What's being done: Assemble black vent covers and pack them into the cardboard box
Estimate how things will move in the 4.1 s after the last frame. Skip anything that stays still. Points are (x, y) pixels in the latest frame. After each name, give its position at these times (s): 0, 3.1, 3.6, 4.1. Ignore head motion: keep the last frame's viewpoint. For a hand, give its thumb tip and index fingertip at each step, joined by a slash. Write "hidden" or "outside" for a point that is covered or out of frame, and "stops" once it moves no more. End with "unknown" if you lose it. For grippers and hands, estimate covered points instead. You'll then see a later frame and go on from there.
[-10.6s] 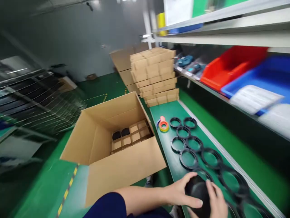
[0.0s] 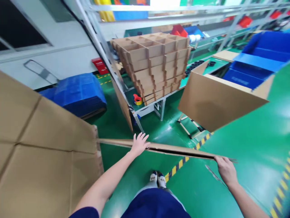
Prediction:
folding cardboard box: (165, 150) (164, 159) (161, 151) (164, 153)
left hand: (147, 144)/(148, 137) (131, 168)/(122, 163) (153, 159)/(151, 153) unknown
right hand: (217, 162)/(213, 159) (183, 136)/(174, 127) (163, 161)/(157, 158) (160, 157)/(153, 156)

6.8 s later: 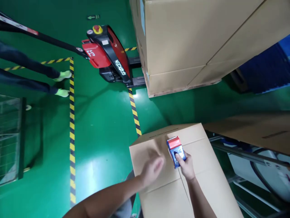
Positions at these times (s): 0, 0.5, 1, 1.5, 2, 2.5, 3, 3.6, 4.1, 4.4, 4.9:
blue and red tape dispenser: (176, 151) (173, 148) (179, 160) (185, 162) outside outside outside outside outside outside outside
left hand: (166, 159)/(168, 158) (169, 128)/(167, 129) (166, 127)/(164, 126) (174, 131)/(171, 133) (176, 131)/(172, 126) (196, 174)/(198, 161) (207, 215)/(211, 201) outside outside outside outside
right hand: (175, 154)/(178, 159) (172, 153)/(175, 160) (177, 160)/(178, 169) (179, 160)/(179, 168) outside outside outside outside outside outside outside

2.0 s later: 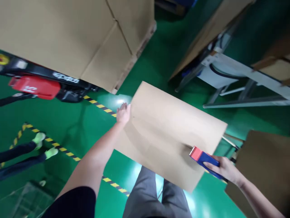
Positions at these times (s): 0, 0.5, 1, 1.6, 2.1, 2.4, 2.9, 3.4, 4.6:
blue and red tape dispenser: (206, 162) (207, 160) (218, 165) (220, 163) (228, 178) (236, 185) (214, 188) hidden (173, 207)
left hand: (128, 106)/(127, 104) (161, 121)/(156, 112) (189, 137)/(187, 126) (213, 167)/(213, 165) (217, 166)/(211, 160) (238, 165)/(225, 164) (236, 116)/(234, 117) (222, 113)/(222, 109) (177, 164)/(184, 154)
right hand: (200, 161)/(202, 163) (204, 158)/(210, 163) (217, 166)/(221, 169) (217, 163)/(218, 163) (227, 177)/(224, 179) (242, 192)/(228, 183) (219, 186)/(205, 183) unknown

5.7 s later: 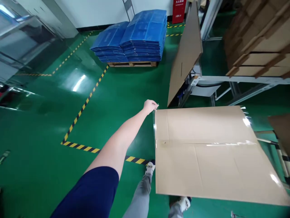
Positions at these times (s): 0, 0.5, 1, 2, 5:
folding cardboard box: (213, 151) (213, 151) (213, 151) (193, 146) hidden
blue and red tape dispenser: hidden hidden (159, 207) (166, 209) (213, 64)
left hand: (158, 104)/(156, 106) (157, 102)/(155, 103) (160, 114)/(157, 113) (160, 112)/(157, 110) unknown

